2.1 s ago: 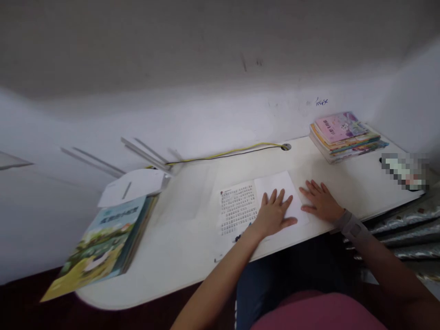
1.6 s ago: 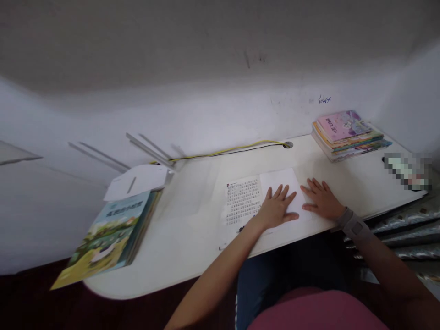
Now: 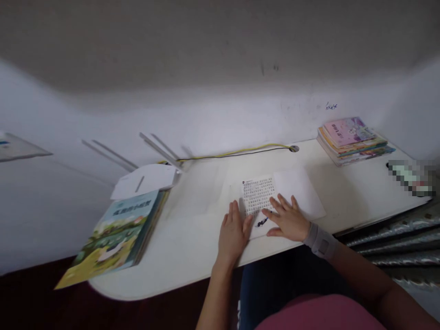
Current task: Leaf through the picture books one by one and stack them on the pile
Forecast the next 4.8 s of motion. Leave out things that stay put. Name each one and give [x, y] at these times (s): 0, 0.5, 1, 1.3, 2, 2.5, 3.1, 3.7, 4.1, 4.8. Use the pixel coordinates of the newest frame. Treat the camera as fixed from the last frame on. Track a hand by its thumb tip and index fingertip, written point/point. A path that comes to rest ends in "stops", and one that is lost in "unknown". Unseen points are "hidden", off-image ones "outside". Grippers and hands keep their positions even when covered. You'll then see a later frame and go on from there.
green picture book: [276, 202] [282, 201] [284, 202] [284, 200] [310, 191] [312, 193] [311, 191] [309, 194] [306, 195] [304, 196]
clear plastic book cover: [265, 205] [266, 205] [265, 204] [263, 204] [269, 198] [271, 206] [270, 204] [265, 201] [260, 201] [260, 201]
left hand: [250, 218]/[237, 202] [251, 218]/[238, 202] [245, 216]/[230, 205] [238, 212]/[237, 216] [253, 196]/[250, 202] [284, 213]/[278, 197] [308, 224]/[293, 203] [262, 213]/[261, 197] [270, 212]/[261, 200] [276, 212]/[261, 201]
right hand: [266, 238]/[262, 211] [273, 233]/[269, 208] [276, 233]/[271, 209] [275, 228]/[275, 203] [327, 193]/[322, 169] [330, 199]/[321, 180] [335, 191]/[327, 180] [280, 201]/[273, 191] [272, 206]/[265, 195] [279, 186]/[280, 170]

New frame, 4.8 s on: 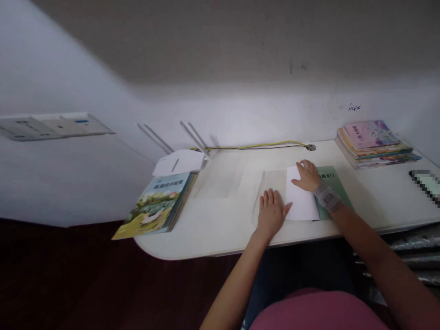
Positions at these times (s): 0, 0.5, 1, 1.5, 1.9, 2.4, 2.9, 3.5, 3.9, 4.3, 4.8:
green picture book: [317, 193] [316, 195] [316, 196] [316, 196] [315, 197] [315, 197] [314, 197] [314, 194] [312, 196] [307, 195] [305, 195]
clear plastic book cover: [275, 192] [275, 193] [274, 193] [273, 193] [272, 194] [274, 192] [271, 192] [271, 192] [269, 195] [266, 194] [263, 195]
left hand: [289, 205]/[276, 192] [290, 206]/[276, 192] [290, 206]/[276, 192] [292, 211]/[281, 193] [293, 213]/[280, 193] [291, 213]/[283, 194] [291, 213]/[281, 191] [290, 211]/[281, 193] [278, 207]/[267, 190] [275, 212]/[263, 195] [274, 214]/[259, 198]
right hand: [293, 180]/[296, 166] [292, 184]/[295, 172] [291, 185]/[294, 173] [294, 183]/[288, 182] [296, 183]/[288, 180] [293, 188]/[287, 181] [285, 186]/[280, 175] [288, 185]/[283, 174] [301, 212]/[301, 188] [290, 211]/[293, 187] [287, 202]/[290, 182]

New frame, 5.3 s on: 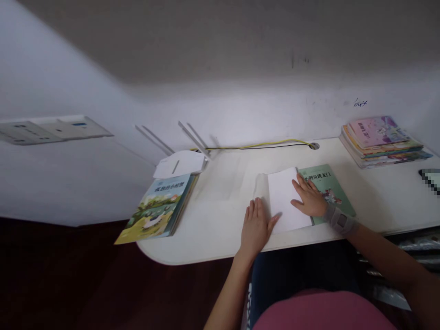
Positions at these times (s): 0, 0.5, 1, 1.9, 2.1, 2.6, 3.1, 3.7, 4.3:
green picture book: [306, 196] [308, 197] [306, 200] [306, 207] [304, 205] [340, 220] [321, 188] [322, 178] [313, 177]
clear plastic book cover: [264, 196] [262, 199] [264, 206] [279, 224] [293, 241] [301, 201] [300, 175] stops
left hand: [276, 218]/[261, 199] [270, 217]/[256, 200] [253, 216]/[254, 205] [269, 232]/[273, 230] [275, 254]/[281, 238] [273, 203]/[278, 191] [279, 186]/[264, 171] [311, 191]/[298, 167] [302, 178]/[292, 164]
right hand: [292, 201]/[292, 181] [286, 201]/[290, 182] [285, 203]/[286, 185] [302, 210]/[294, 203] [313, 268]/[299, 230] [344, 206]/[331, 201] [320, 170]/[321, 167] [325, 168]/[327, 180] [302, 184]/[299, 172]

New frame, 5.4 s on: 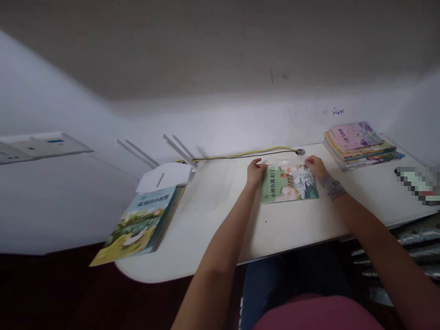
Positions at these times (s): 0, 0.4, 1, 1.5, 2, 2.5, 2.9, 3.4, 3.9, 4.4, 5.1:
green picture book: [289, 183] [289, 183] [289, 183] [289, 183] [277, 190] [273, 189] [277, 191] [281, 194] [285, 193] [283, 196] [290, 162]
clear plastic book cover: [288, 174] [287, 180] [281, 189] [285, 189] [283, 189] [281, 189] [283, 190] [284, 192] [286, 192] [284, 196] [286, 164]
left hand: [265, 166]/[261, 160] [262, 173]/[258, 161] [285, 186]/[279, 173] [270, 184]/[264, 176] [256, 180]/[250, 171] [261, 181]/[257, 178] [259, 175]/[258, 186] [277, 180]/[276, 176] [272, 182]/[265, 175] [254, 204]/[252, 201] [266, 158]/[268, 158]
right hand: [305, 160]/[303, 162] [303, 166]/[300, 162] [282, 173]/[277, 165] [292, 182]/[291, 172] [292, 181]/[290, 174] [297, 173]/[292, 171] [297, 167]/[300, 173] [298, 172]/[300, 171] [296, 181]/[294, 171] [304, 192]/[310, 187] [317, 180]/[311, 176]

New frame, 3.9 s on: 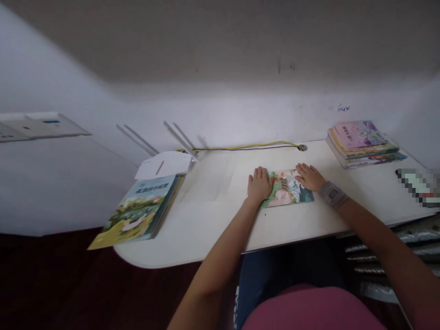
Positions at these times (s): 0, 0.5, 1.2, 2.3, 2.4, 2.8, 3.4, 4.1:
green picture book: [286, 188] [284, 190] [293, 157] [357, 132] [362, 130] [360, 134] stops
clear plastic book cover: [286, 187] [284, 191] [287, 159] [353, 134] [359, 132] hidden hidden hidden
clear plastic book cover: hidden hidden hidden hidden hidden [212, 181] [209, 176] [271, 183]
left hand: [272, 177]/[265, 169] [254, 197]/[252, 194] [268, 152]/[270, 152] unknown
right hand: [297, 177]/[295, 167] [305, 188]/[310, 183] [318, 177]/[311, 173] [310, 182]/[306, 180] [310, 181]/[308, 178] [312, 181]/[309, 176] [314, 181]/[311, 176] [321, 203]/[307, 194]

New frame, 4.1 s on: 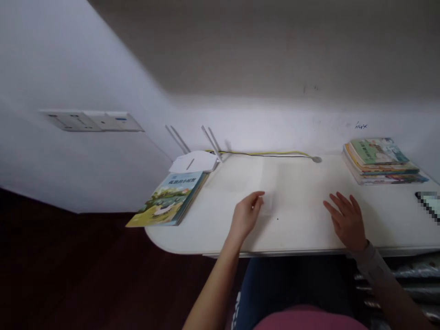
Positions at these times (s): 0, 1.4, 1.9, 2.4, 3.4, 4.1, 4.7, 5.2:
blue and yellow picture book: [168, 198] [151, 199] [301, 187] [292, 191] [278, 196] [277, 194] [270, 190] [280, 192]
clear plastic book cover: [287, 188] [287, 196] [282, 194] [277, 192] [252, 194] stops
left hand: [261, 199]/[265, 193] [116, 211]/[111, 219] [276, 201]/[276, 201] [288, 215]/[284, 201] [257, 223]/[251, 204] [251, 218]/[256, 213] [261, 206]/[265, 205] [315, 212]/[306, 186]
right hand: [334, 214]/[321, 203] [333, 207]/[330, 198] [298, 221]/[303, 199] unknown

